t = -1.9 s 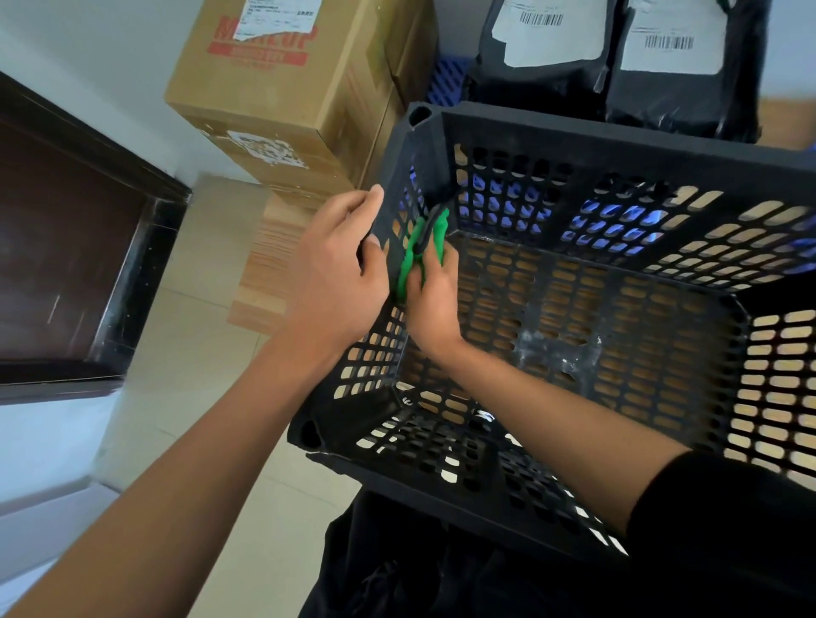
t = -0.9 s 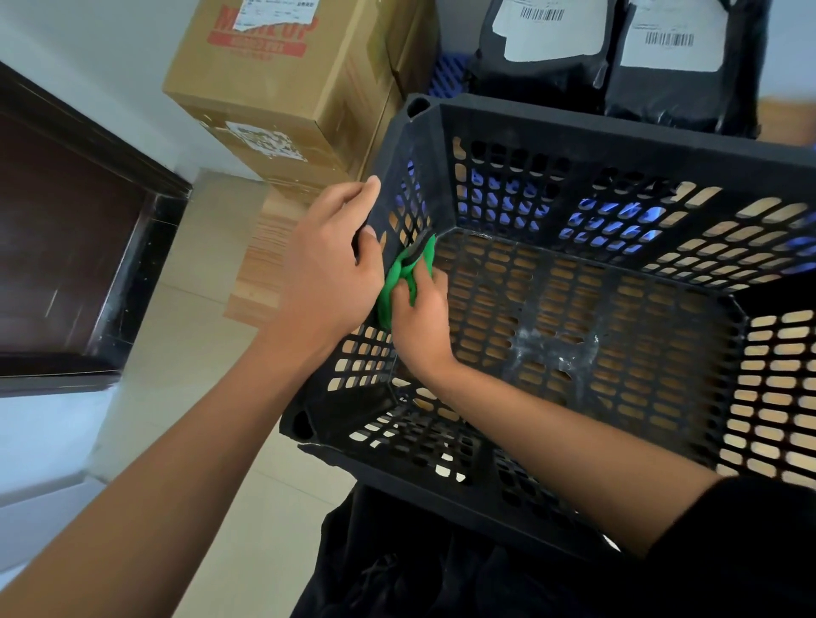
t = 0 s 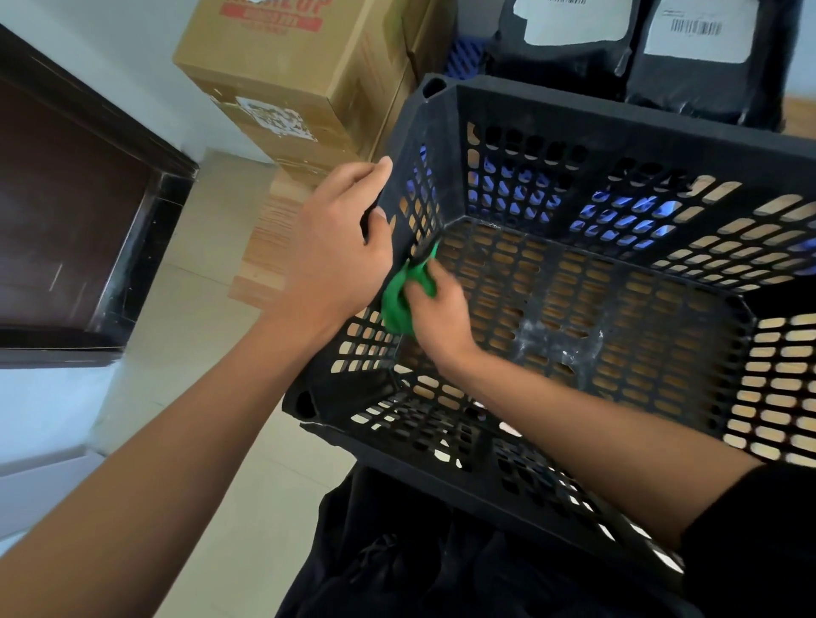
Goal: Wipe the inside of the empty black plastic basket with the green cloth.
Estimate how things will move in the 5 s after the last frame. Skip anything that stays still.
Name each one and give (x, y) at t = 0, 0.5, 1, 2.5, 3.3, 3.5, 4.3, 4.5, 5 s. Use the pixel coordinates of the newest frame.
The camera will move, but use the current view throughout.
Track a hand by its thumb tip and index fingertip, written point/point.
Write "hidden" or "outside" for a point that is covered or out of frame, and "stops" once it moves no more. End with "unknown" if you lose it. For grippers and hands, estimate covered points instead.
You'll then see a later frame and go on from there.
green cloth with black trim: (405, 294) (414, 283) (381, 334) (389, 341) (405, 364) (404, 365) (412, 318) (405, 334) (418, 325)
left hand: (370, 208)/(377, 158) (371, 206)/(375, 155) (370, 203)/(378, 153) (334, 274)/(352, 233) (325, 270)/(351, 237) (325, 269)/(350, 234) (337, 269)/(357, 232) (338, 271)/(358, 232) (343, 274)/(356, 232)
right hand: (413, 283)/(404, 273) (417, 295)/(410, 282) (375, 335)/(373, 317) (395, 359)/(387, 336) (401, 365)/(400, 338) (401, 361)/(401, 347) (425, 292)/(412, 296) (420, 311)/(407, 328) (418, 294)/(413, 300)

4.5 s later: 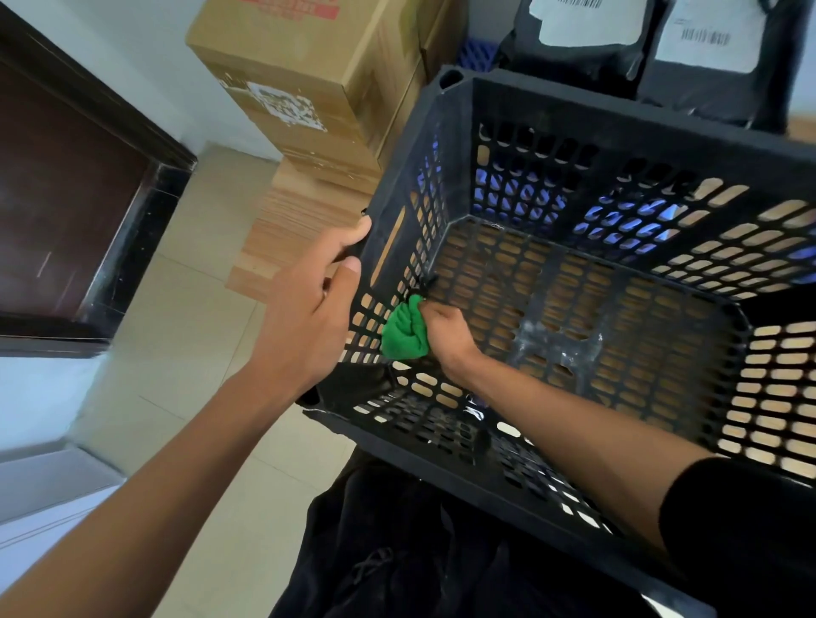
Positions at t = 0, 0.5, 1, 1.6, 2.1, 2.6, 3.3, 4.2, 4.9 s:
green cloth with black trim: (405, 330) (418, 321) (483, 304) (531, 259) (518, 263) (493, 248) (583, 282) (488, 248) (655, 299)
left hand: (347, 257)/(368, 219) (352, 260)/(366, 219) (388, 280)/(400, 236) (467, 327)/(468, 306) (454, 351)/(463, 304) (451, 350)/(463, 305) (452, 345)/(462, 302) (465, 350)/(462, 304) (467, 352)/(464, 303)
right hand: (421, 307)/(408, 323) (420, 290)/(415, 296) (476, 279)/(482, 250) (540, 270)/(544, 250) (496, 274)/(509, 252) (472, 263)/(462, 226) (585, 296)/(592, 264) (477, 271)/(473, 239) (659, 340)/(651, 300)

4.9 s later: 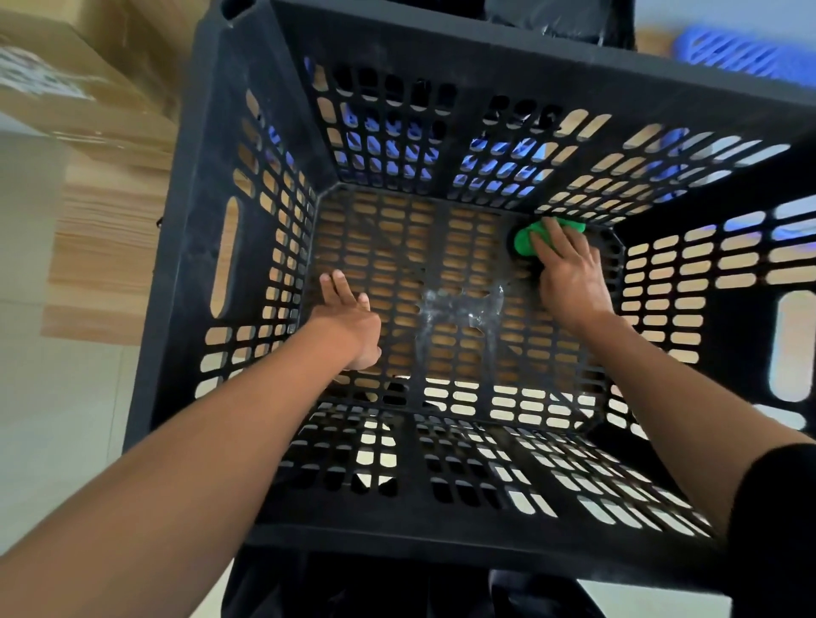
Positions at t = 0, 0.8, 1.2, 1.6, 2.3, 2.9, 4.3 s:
green cloth with black trim: (543, 238) (356, 215) (500, 235) (589, 249) (528, 282) (479, 262) (492, 249)
left hand: (375, 338)/(360, 285) (373, 345)/(358, 287) (375, 343)/(360, 286) (376, 341)/(360, 287) (340, 331)/(362, 285) (334, 332)/(361, 287) (336, 340)/(364, 290)
right hand: (553, 278)/(539, 240) (362, 237)/(335, 213) (519, 271)/(495, 234) (594, 291)/(585, 239) (537, 319)/(510, 264) (519, 293)/(475, 255) (535, 281)/(491, 238)

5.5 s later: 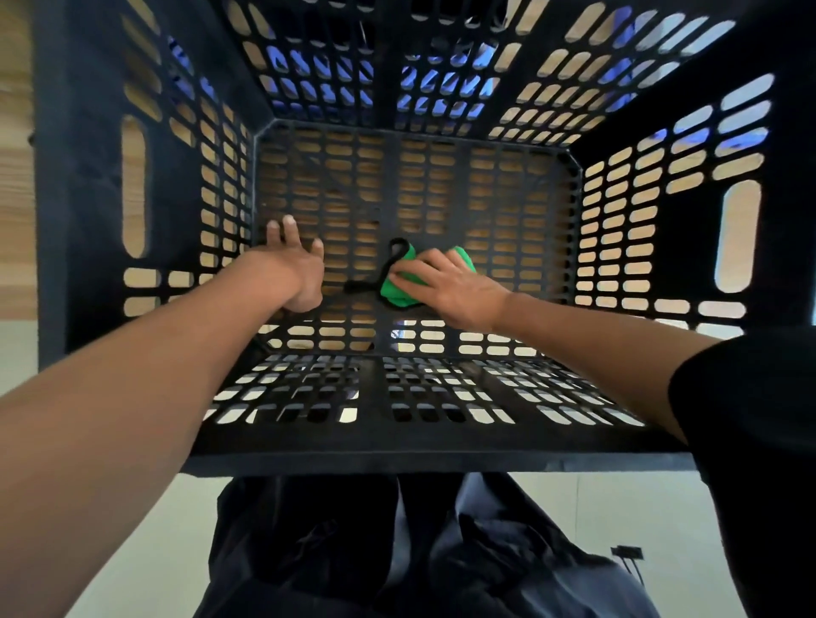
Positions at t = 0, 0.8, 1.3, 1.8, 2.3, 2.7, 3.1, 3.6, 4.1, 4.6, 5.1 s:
green cloth with black trim: (418, 276) (332, 229) (336, 229) (399, 239) (395, 221) (298, 162) (457, 171) (525, 185) (514, 210) stops
left hand: (297, 284)/(316, 234) (289, 348)/(303, 321) (305, 354)/(310, 315) (321, 344)/(327, 313) (341, 294)/(361, 249) (340, 295)/(358, 254) (346, 291)/(359, 249) (352, 294)/(361, 247) (365, 277)/(357, 251) (530, 239)/(547, 207) (523, 230)/(536, 190)
right hand: (450, 294)/(398, 271) (345, 263)/(300, 243) (359, 249)/(310, 221) (435, 262)/(392, 225) (432, 252)/(399, 213) (316, 198)/(285, 160) (489, 209)/(465, 158) (515, 225)/(534, 187) (543, 224)/(531, 194) (563, 282)/(549, 281) (555, 267)/(549, 254)

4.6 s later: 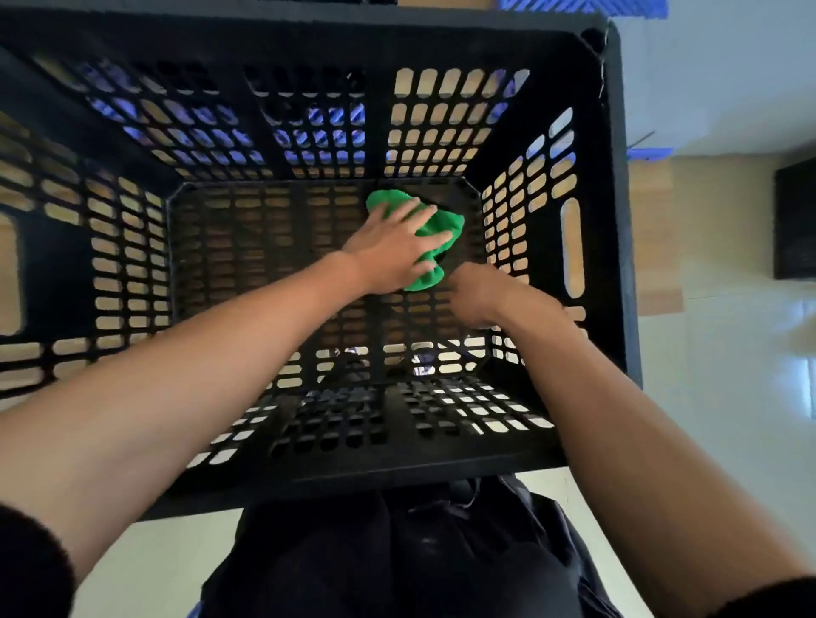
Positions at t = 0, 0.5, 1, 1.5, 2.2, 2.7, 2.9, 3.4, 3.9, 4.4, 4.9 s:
green cloth with black trim: (417, 234) (417, 233) (412, 212) (407, 265) (394, 216) (395, 209) (443, 206) (439, 241) (437, 276) (435, 253) (443, 207)
left hand: (432, 260)/(447, 229) (425, 252)/(436, 214) (352, 271)/(333, 206) (353, 270)/(333, 209) (355, 271)/(334, 210) (328, 303)/(339, 216) stops
right hand: (464, 297)/(456, 297) (458, 284)/(455, 271) (401, 264)/(379, 210) (422, 301)/(386, 261) (377, 237)/(384, 196) (410, 239)/(384, 201) (465, 236)/(443, 193) (452, 255)/(442, 222) (450, 282)/(433, 258) (451, 256)/(443, 232) (466, 242)/(457, 206)

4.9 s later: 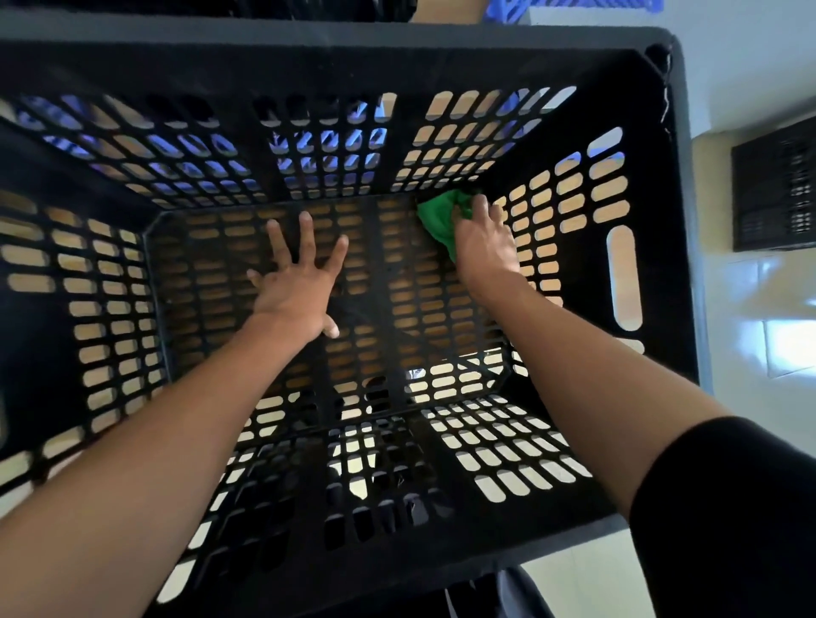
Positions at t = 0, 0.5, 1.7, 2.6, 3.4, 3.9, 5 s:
green cloth with black trim: (450, 220) (463, 272) (449, 388) (230, 434) (372, 302) (339, 388) (215, 269)
left hand: (333, 332)/(342, 235) (334, 331)/(344, 235) (316, 324)/(334, 245) (161, 361)/(249, 303) (182, 362)/(245, 302) (193, 354)/(245, 300) (187, 319)/(188, 289)
right hand: (477, 257)/(464, 218) (483, 290)/(480, 267) (449, 377)/(430, 378) (261, 437)/(211, 426) (401, 297)/(365, 293) (341, 385)/(308, 377) (220, 253)/(216, 233)

